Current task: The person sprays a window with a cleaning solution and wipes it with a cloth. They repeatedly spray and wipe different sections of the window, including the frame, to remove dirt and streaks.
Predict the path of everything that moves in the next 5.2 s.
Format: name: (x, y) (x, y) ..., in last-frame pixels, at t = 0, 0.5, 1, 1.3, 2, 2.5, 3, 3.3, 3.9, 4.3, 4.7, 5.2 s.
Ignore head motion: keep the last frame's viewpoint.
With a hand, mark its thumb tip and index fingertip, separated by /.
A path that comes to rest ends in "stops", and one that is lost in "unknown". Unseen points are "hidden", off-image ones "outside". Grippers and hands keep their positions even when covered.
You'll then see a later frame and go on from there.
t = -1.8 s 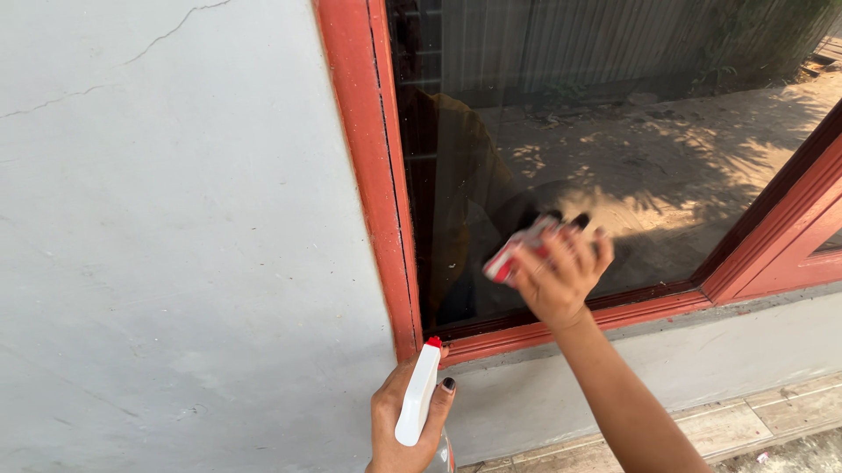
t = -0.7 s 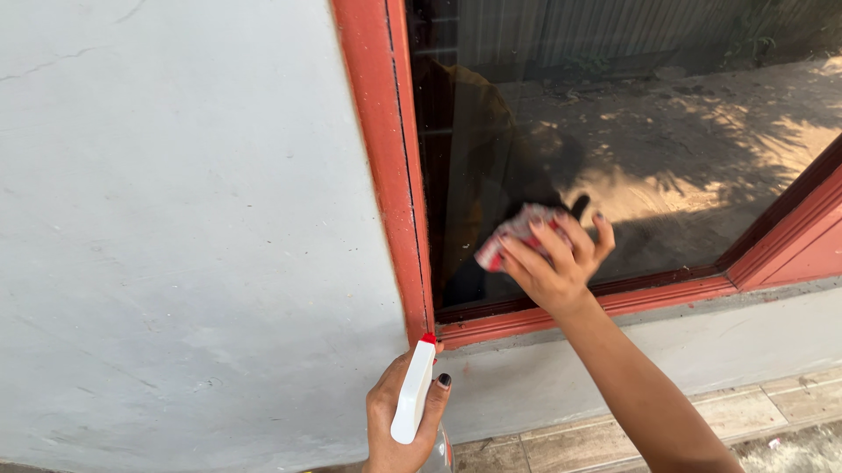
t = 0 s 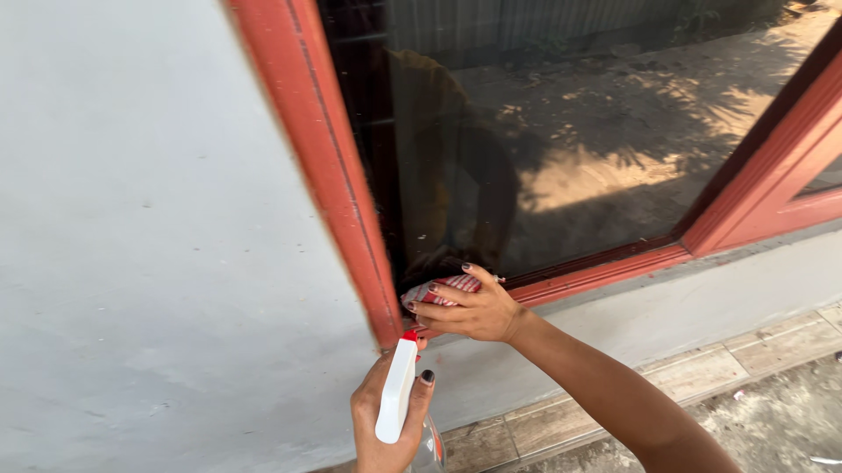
clear spray bottle with white and red nozzle: (393, 410) (490, 372) (543, 371) (571, 362) (574, 353) (599, 336) (613, 327) (602, 330) (566, 344) (563, 361) (526, 376) (480, 389)
red and white cloth: (442, 290) (610, 250) (571, 262) (689, 217) (669, 232) (727, 226) (693, 242) (735, 237) (631, 260) (677, 268) (644, 265) (579, 293)
left hand: (429, 373)/(418, 343) (520, 340)/(503, 310) (570, 334)/(541, 306) (600, 326)/(573, 302) (606, 322)/(579, 296) (633, 310)/(606, 285) (649, 301)/(620, 279) (637, 304)/(609, 283) (597, 316)/(571, 293) (591, 334)/(572, 304) (553, 346)/(536, 317) (508, 359)/(496, 330)
right hand: (437, 319)/(427, 318) (591, 273)/(589, 272) (559, 278)/(561, 277) (677, 219)/(693, 208) (651, 245)/(688, 220) (719, 229)/(750, 208) (696, 239)/(710, 235) (732, 236)/(744, 228) (631, 263)/(640, 258) (679, 261)/(684, 256) (637, 271)/(642, 260) (582, 294)/(582, 278)

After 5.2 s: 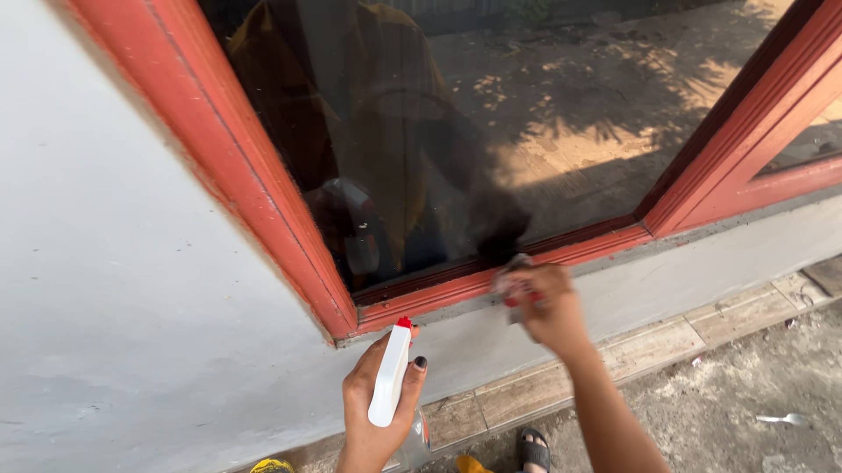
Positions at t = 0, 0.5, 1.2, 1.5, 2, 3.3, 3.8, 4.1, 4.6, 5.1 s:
clear spray bottle with white and red nozzle: (387, 393) (340, 419) (358, 425) (403, 410) (464, 371) (533, 325) (509, 327) (512, 320) (506, 307) (559, 277)
red and white cloth: (516, 288) (467, 290) (480, 277) (556, 252) (578, 217) (545, 162) (625, 156) (519, 104) (782, 31) (673, 135)
left hand: (419, 362)/(410, 332) (372, 385)/(362, 354) (391, 391)/(381, 358) (436, 378)/(425, 346) (499, 340)/(481, 309) (568, 269)/(550, 252) (548, 271)/(522, 244) (550, 270)/(525, 243) (553, 268)/(541, 234) (652, 217)/(649, 192)
right hand: (519, 288)/(520, 272) (458, 295)/(464, 283) (484, 292)/(480, 280) (557, 255)/(572, 245) (563, 224)/(578, 213) (524, 184)/(530, 178) (606, 165)/(620, 148) (504, 137)/(510, 118) (768, 43)/(818, 8) (640, 150)/(671, 129)

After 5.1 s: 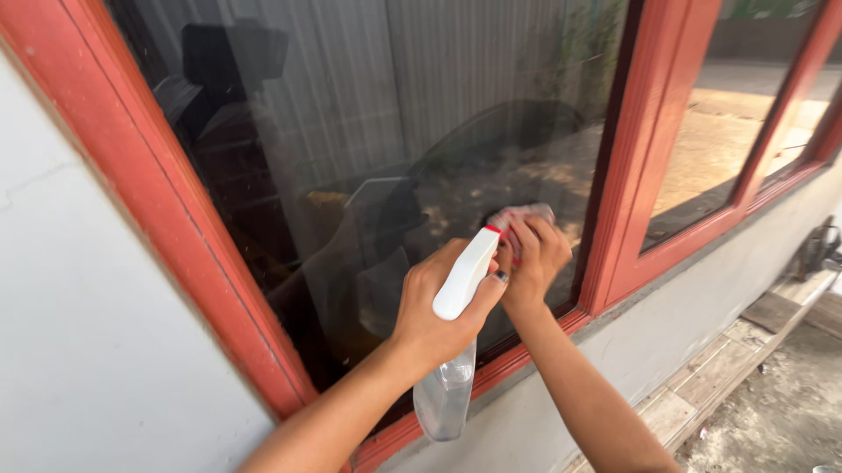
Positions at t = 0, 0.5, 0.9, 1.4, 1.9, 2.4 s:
clear spray bottle with white and red nozzle: (450, 339) (472, 242) (456, 222) (429, 185) (433, 149) (428, 149)
red and white cloth: (521, 223) (592, 90) (592, 93) outside (587, 41) outside
left hand: (495, 278)/(489, 262) (532, 162)/(530, 147) (501, 144)/(503, 132) (470, 99)/(470, 87) (477, 47)/(477, 54) (471, 55)/(471, 60)
right hand: (506, 238)/(517, 220) (592, 96)/(611, 68) (593, 95)/(611, 66) outside (586, 45)/(601, 4) outside

